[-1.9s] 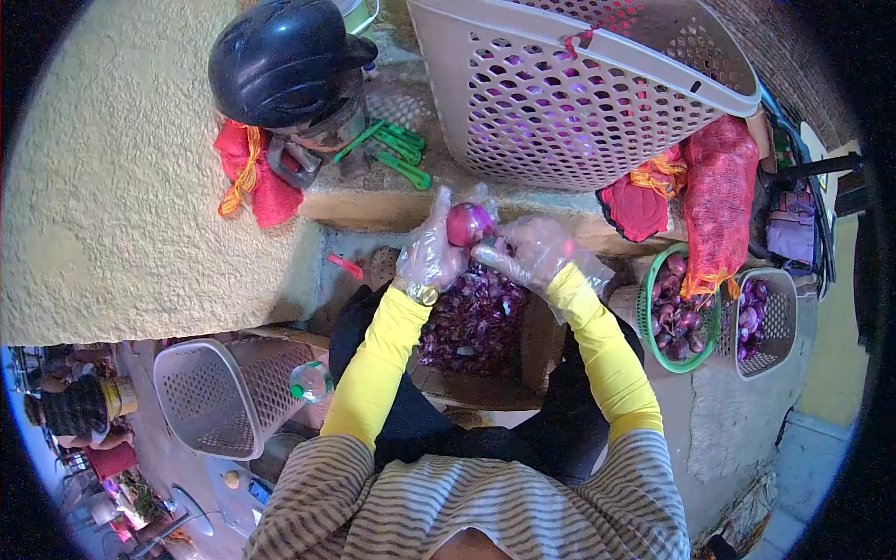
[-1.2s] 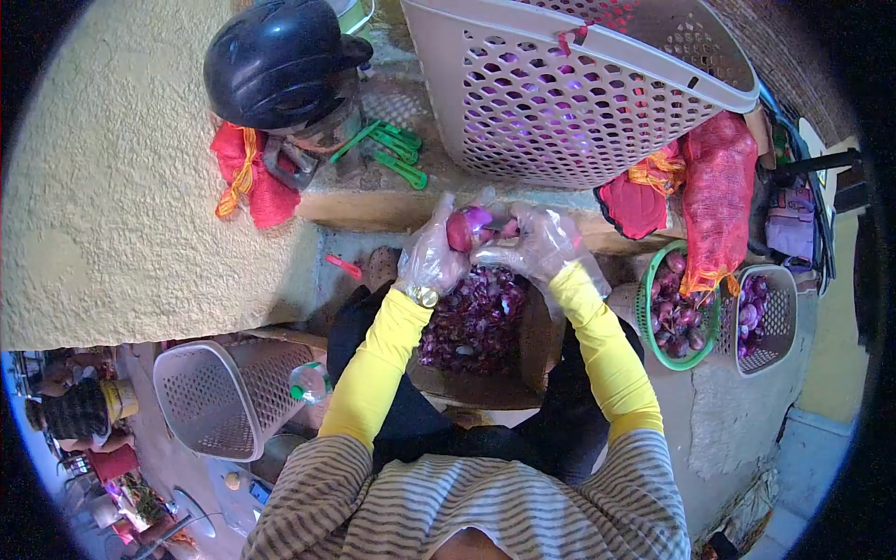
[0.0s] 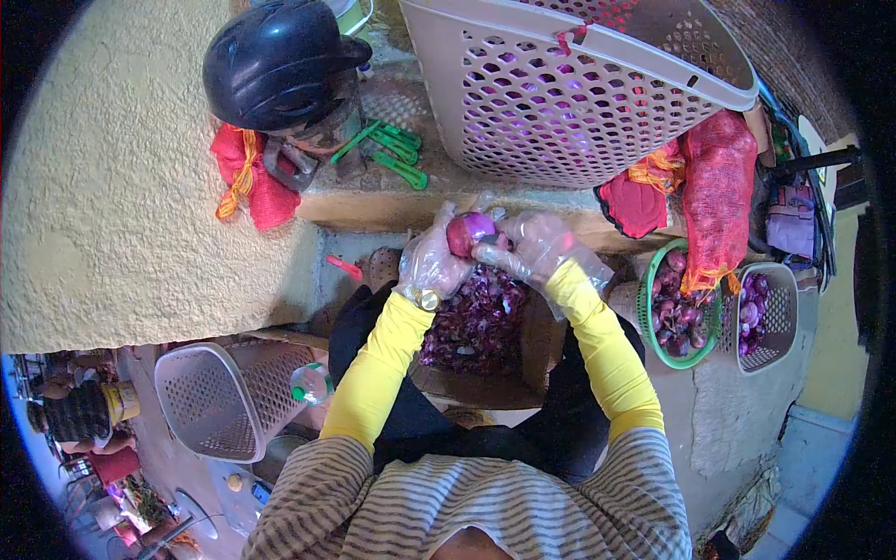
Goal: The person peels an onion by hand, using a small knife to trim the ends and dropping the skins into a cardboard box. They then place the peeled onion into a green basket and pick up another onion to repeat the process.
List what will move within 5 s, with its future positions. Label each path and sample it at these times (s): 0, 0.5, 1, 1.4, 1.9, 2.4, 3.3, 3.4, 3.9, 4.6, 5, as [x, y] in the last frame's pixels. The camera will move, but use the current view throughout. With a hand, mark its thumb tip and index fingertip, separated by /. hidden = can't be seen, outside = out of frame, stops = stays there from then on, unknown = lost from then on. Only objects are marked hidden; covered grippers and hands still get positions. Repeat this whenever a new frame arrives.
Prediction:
left hand: [445, 204]/[482, 204] [432, 196]/[462, 191] [446, 200]/[477, 208] [447, 204]/[477, 208] [455, 208]/[480, 208] [440, 202]/[473, 200] [457, 204]/[472, 196] [473, 213]/[472, 198] [465, 222]/[452, 207] [447, 201]/[484, 198] [441, 203]/[479, 198]
right hand: [475, 257]/[505, 249] [473, 263]/[500, 236] [478, 258]/[502, 224] [472, 249]/[501, 242] [478, 246]/[511, 232] [472, 244]/[502, 241] [474, 248]/[509, 235] [474, 247]/[507, 236] [472, 265]/[487, 243] [476, 252]/[508, 234] [478, 243]/[499, 237]

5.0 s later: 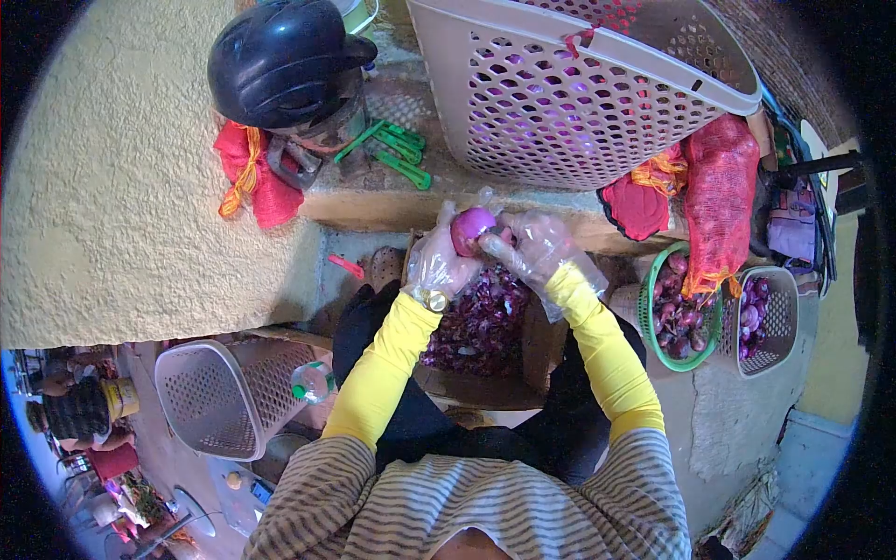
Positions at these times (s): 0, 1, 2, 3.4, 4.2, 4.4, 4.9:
red onion: [473, 230] [472, 227] [472, 219] [483, 222] [484, 215] [481, 211] [483, 219]
small knife with pink handle: [507, 237] [507, 232] [505, 251] [519, 219] [513, 230] [514, 237] [518, 215]
left hand: [445, 203]/[484, 198] [447, 203]/[478, 192] [469, 196]/[484, 186] [473, 192]/[493, 192] [455, 184]/[490, 187] [449, 180]/[485, 185] [451, 191]/[491, 190]
right hand: [482, 244]/[503, 238] [476, 246]/[508, 237] [479, 282]/[498, 242] [489, 249]/[516, 215] [486, 238]/[512, 237] [485, 253]/[509, 238] [485, 239]/[514, 209]

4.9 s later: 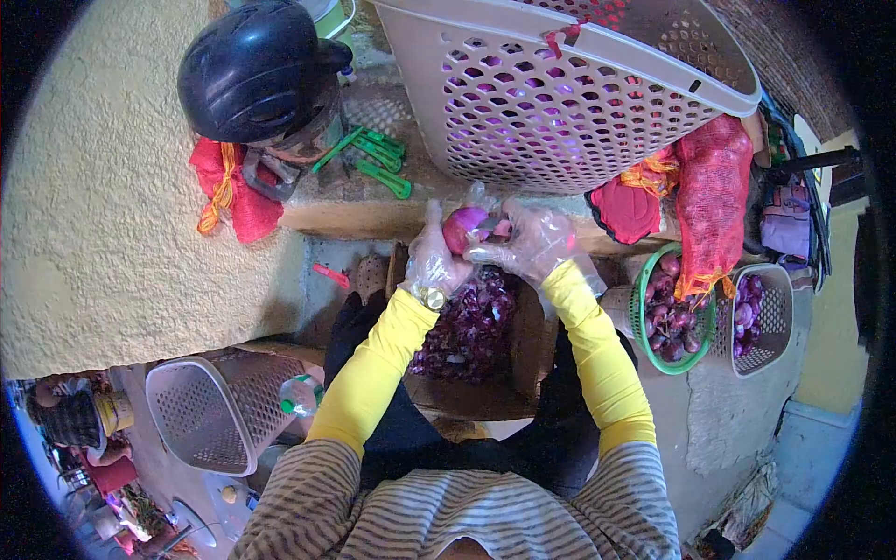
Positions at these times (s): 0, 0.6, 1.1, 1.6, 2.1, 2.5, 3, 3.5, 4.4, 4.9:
small knife with pink handle: [501, 227] [498, 230] [495, 249] [502, 223] [496, 230] [502, 223] [499, 229] [494, 243] [501, 226] [492, 245]
left hand: [431, 201]/[473, 198] [425, 210]/[472, 203] [420, 205]/[468, 204] [423, 204]/[478, 199] [419, 204]/[474, 199] [423, 205]/[472, 206] [424, 203]/[472, 198] [426, 198]/[468, 200] [450, 189]/[466, 180] [439, 189]/[459, 184]
right hand: [466, 253]/[497, 219] [465, 248]/[492, 229] [468, 271]/[494, 249] [463, 249]/[504, 226] [461, 240]/[488, 227] [465, 247]/[504, 227] [466, 238]/[495, 229] [463, 259]/[491, 243] [470, 237]/[500, 231] [462, 262]/[491, 245]

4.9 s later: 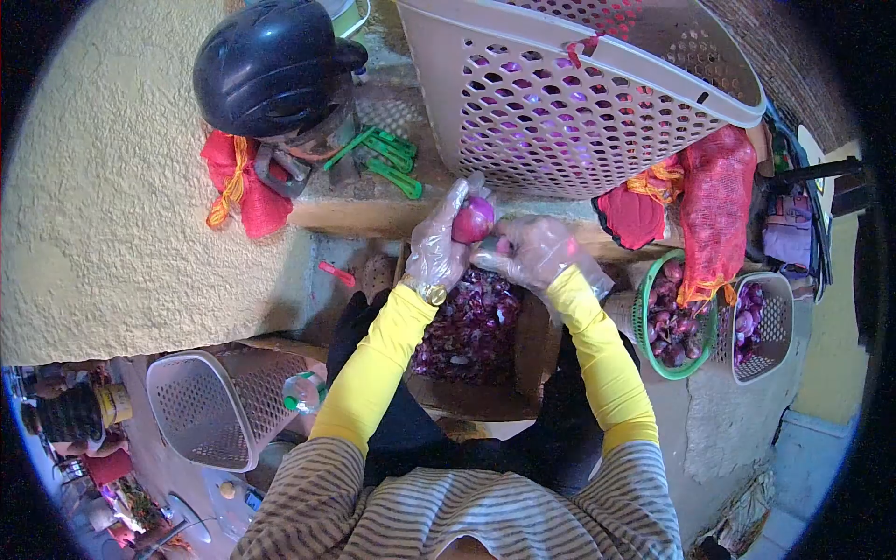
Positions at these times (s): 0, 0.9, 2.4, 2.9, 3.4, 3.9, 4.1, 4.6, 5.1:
small knife with pink handle: [503, 246] [512, 221] [510, 233] [511, 235] [509, 241] [502, 252] [509, 233] [509, 232] [502, 246]
left hand: [453, 190]/[472, 186] [444, 188]/[481, 191] [446, 181]/[490, 190] [456, 185]/[492, 214] [456, 187]/[486, 214] [451, 205]/[474, 196] [449, 198]/[478, 206] [449, 190]/[490, 207] [444, 197]/[482, 205]
right hand: [474, 262]/[501, 247] [479, 237]/[515, 224] [475, 251]/[506, 233] [479, 264]/[500, 222] [478, 252]/[509, 249] [471, 276]/[504, 252] [476, 263]/[508, 232] [475, 260]/[497, 220] [473, 261]/[504, 247]

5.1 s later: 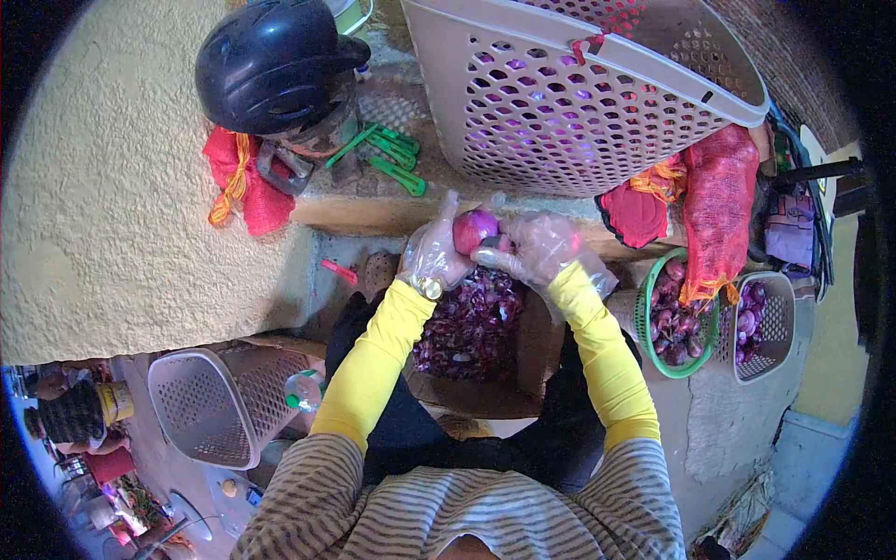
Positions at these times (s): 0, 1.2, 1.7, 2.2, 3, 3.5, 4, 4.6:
red onion: [476, 231] [480, 231] [464, 224] [451, 209] [485, 230] stops
small knife with pink handle: [505, 244] [511, 232] [498, 252] [493, 246] [515, 226] stops
left hand: [448, 194]/[486, 202] [453, 194]/[491, 205] [470, 204]/[471, 198] [457, 195]/[458, 185] [453, 193]/[499, 214] [474, 207]/[483, 196] [481, 215]/[493, 214] [470, 198]/[503, 221]
right hand: [477, 258]/[508, 244] [476, 255]/[501, 222] [472, 269]/[504, 253] [469, 285]/[495, 262] [480, 248]/[515, 227] [483, 253]/[520, 230] [482, 252]/[517, 236] [486, 254]/[523, 229]

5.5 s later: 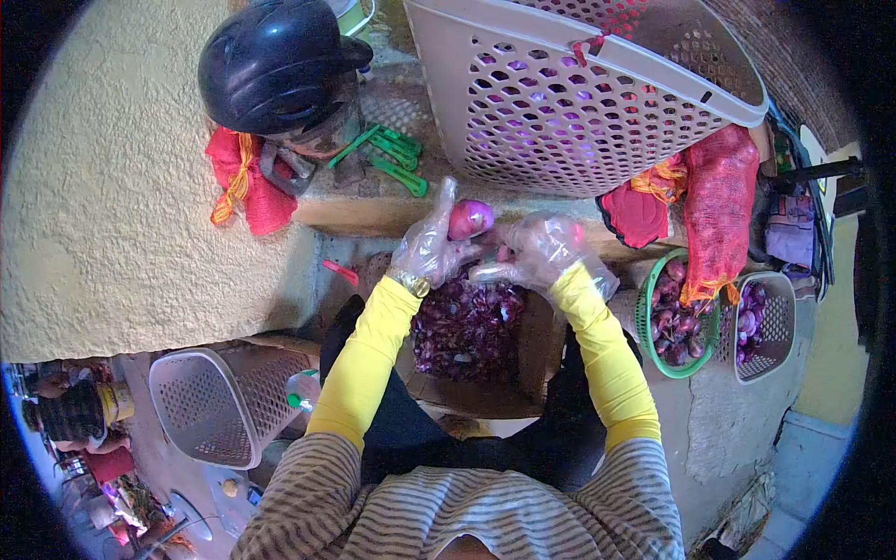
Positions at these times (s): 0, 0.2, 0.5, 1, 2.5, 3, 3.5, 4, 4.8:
red onion: [470, 220] [475, 225] [483, 232] [483, 233] [473, 224] [482, 229] stops
small knife with pink handle: [505, 249] [517, 228] [516, 226] [514, 230] [503, 250] [516, 227] [516, 225] [509, 235] [518, 226]
left hand: [467, 222]/[463, 184] [455, 194]/[482, 211] [456, 192]/[495, 218] [459, 190]/[502, 218] [461, 214]/[470, 211] [452, 187]/[495, 213] [456, 190]/[496, 219] [451, 187]/[499, 216] [456, 189]/[503, 216]
right hand: [477, 277]/[510, 252] [481, 258]/[523, 230] [485, 257]/[522, 224] [482, 247]/[518, 233] [476, 268]/[511, 251] [483, 249]/[525, 226] [484, 243]/[523, 228] [479, 251]/[513, 238] [485, 244]/[529, 226]

